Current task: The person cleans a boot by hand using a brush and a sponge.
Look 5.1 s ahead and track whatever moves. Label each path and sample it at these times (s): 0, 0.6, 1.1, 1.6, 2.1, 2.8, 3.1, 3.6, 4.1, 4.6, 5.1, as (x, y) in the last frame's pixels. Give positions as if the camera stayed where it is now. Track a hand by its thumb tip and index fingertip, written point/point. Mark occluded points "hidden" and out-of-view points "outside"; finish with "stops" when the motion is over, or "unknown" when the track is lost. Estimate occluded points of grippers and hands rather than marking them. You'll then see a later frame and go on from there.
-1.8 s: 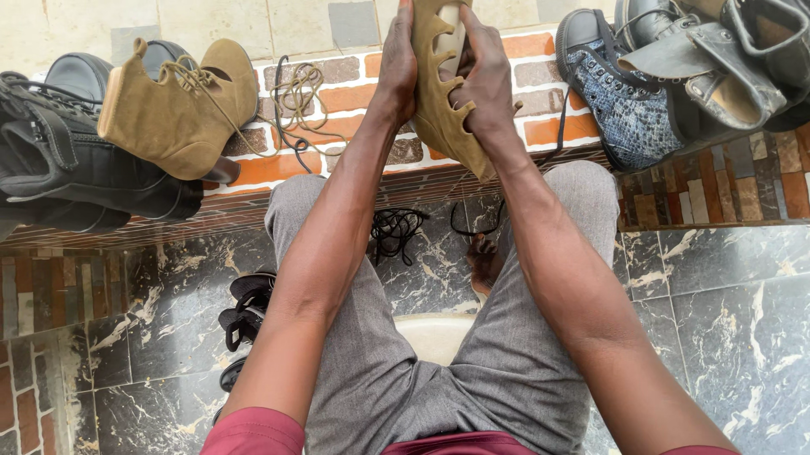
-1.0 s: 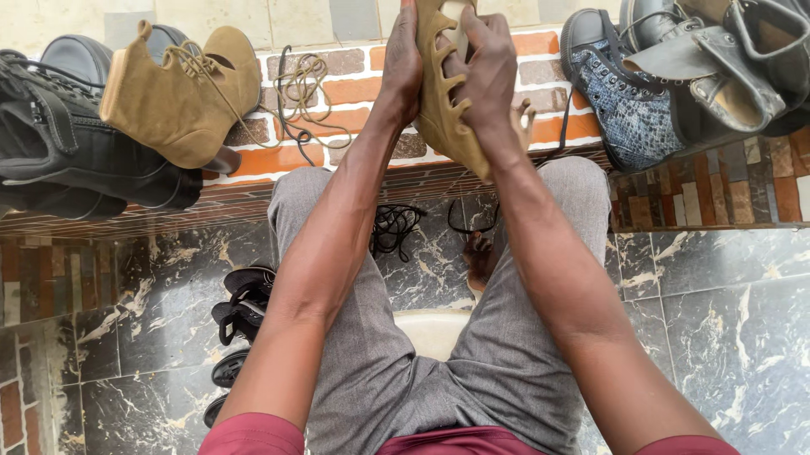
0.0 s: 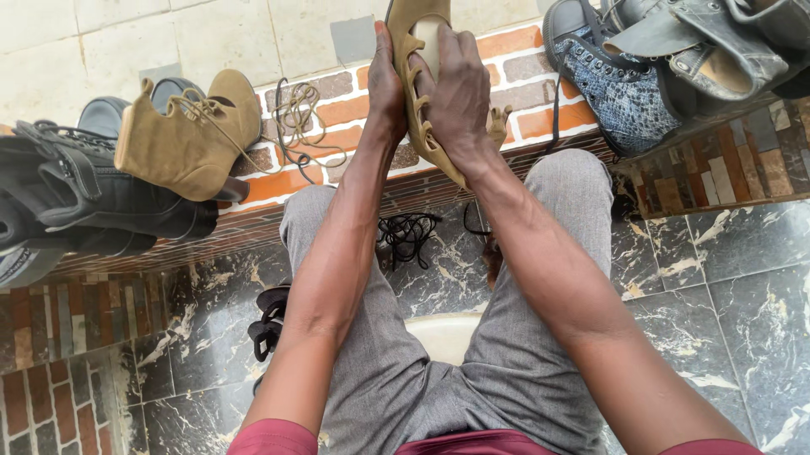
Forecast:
tan suede unlaced boot: (416, 86) (417, 97) (404, 93) (394, 84) (387, 81) (396, 76) (386, 85) (384, 77) (382, 68) (391, 69) (406, 78)
cream scrubbing brush: (429, 48) (421, 49) (415, 47) (407, 64) (393, 87) (412, 114) (488, 27) (429, 84) (392, 80) (404, 101) (415, 119)
left hand: (375, 33)/(416, 33) (365, 23)/(410, 19) (354, 27)/(395, 14) (341, 21)/(382, 7) (329, 17)/(369, 4) (320, 13)/(353, 5) (307, 17)/(336, 14) unknown
right hand: (412, 57)/(439, 31) (410, 60)/(428, 14) (399, 67)/(424, 17) (392, 79)/(412, 41) (399, 117)/(397, 67) (416, 125)/(416, 92) (520, 22)/outside (441, 69)/(440, 71) (404, 112)/(398, 88) (383, 134)/(390, 112) (399, 133)/(399, 106)

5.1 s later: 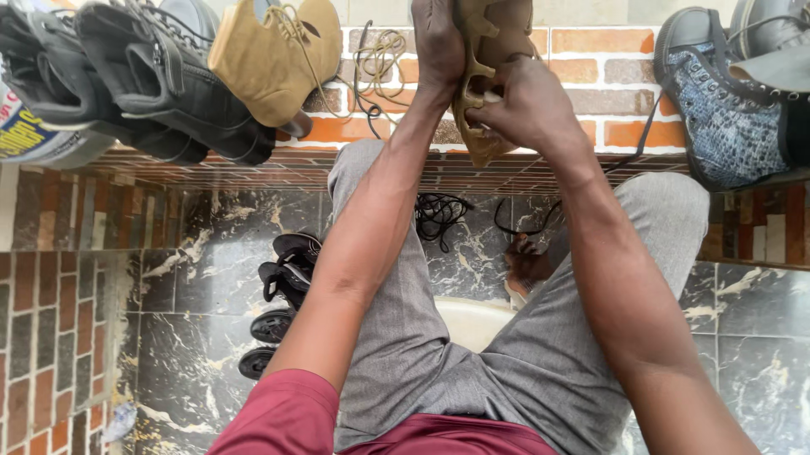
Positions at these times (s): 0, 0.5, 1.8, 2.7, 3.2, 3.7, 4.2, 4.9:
tan suede unlaced boot: (487, 57) (484, 49) (572, 98) (575, 104) (577, 108) (554, 70) (536, 82) (524, 107)
cream scrubbing brush: (491, 101) (495, 121) (640, 100) (606, 157) (647, 112) (600, 146) (581, 151) (649, 98)
left hand: outside/(461, 6) outside/(448, 3) (554, 163)/(537, 139) (532, 251)/(504, 213) unknown
right hand: (470, 112)/(477, 84) (486, 112)/(487, 96) (578, 124)/(623, 92) (583, 165)/(611, 145) (585, 130)/(625, 85) (645, 56)/(569, 66) (605, 63)/(540, 75) (611, 96)/(665, 62)

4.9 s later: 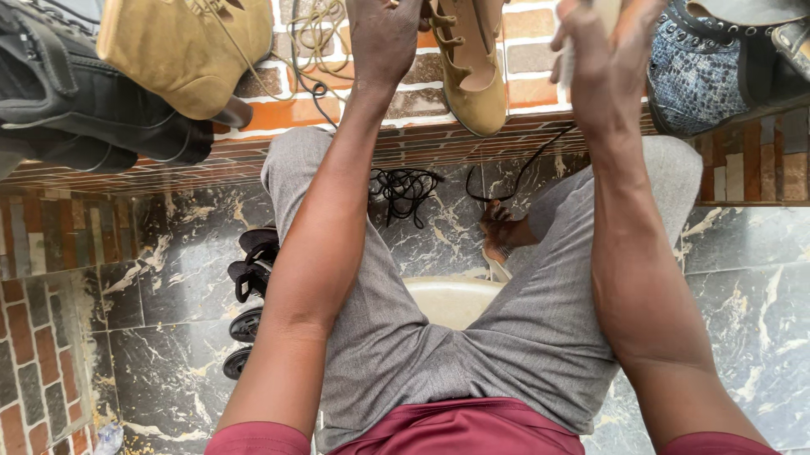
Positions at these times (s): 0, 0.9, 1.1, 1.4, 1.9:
tan suede unlaced boot: (470, 48) (454, 14) (451, 21) (447, 13) (449, 24)
cream scrubbing brush: (595, 23) outside outside outside outside
right hand: (555, 23)/outside outside outside outside (461, 9)/outside

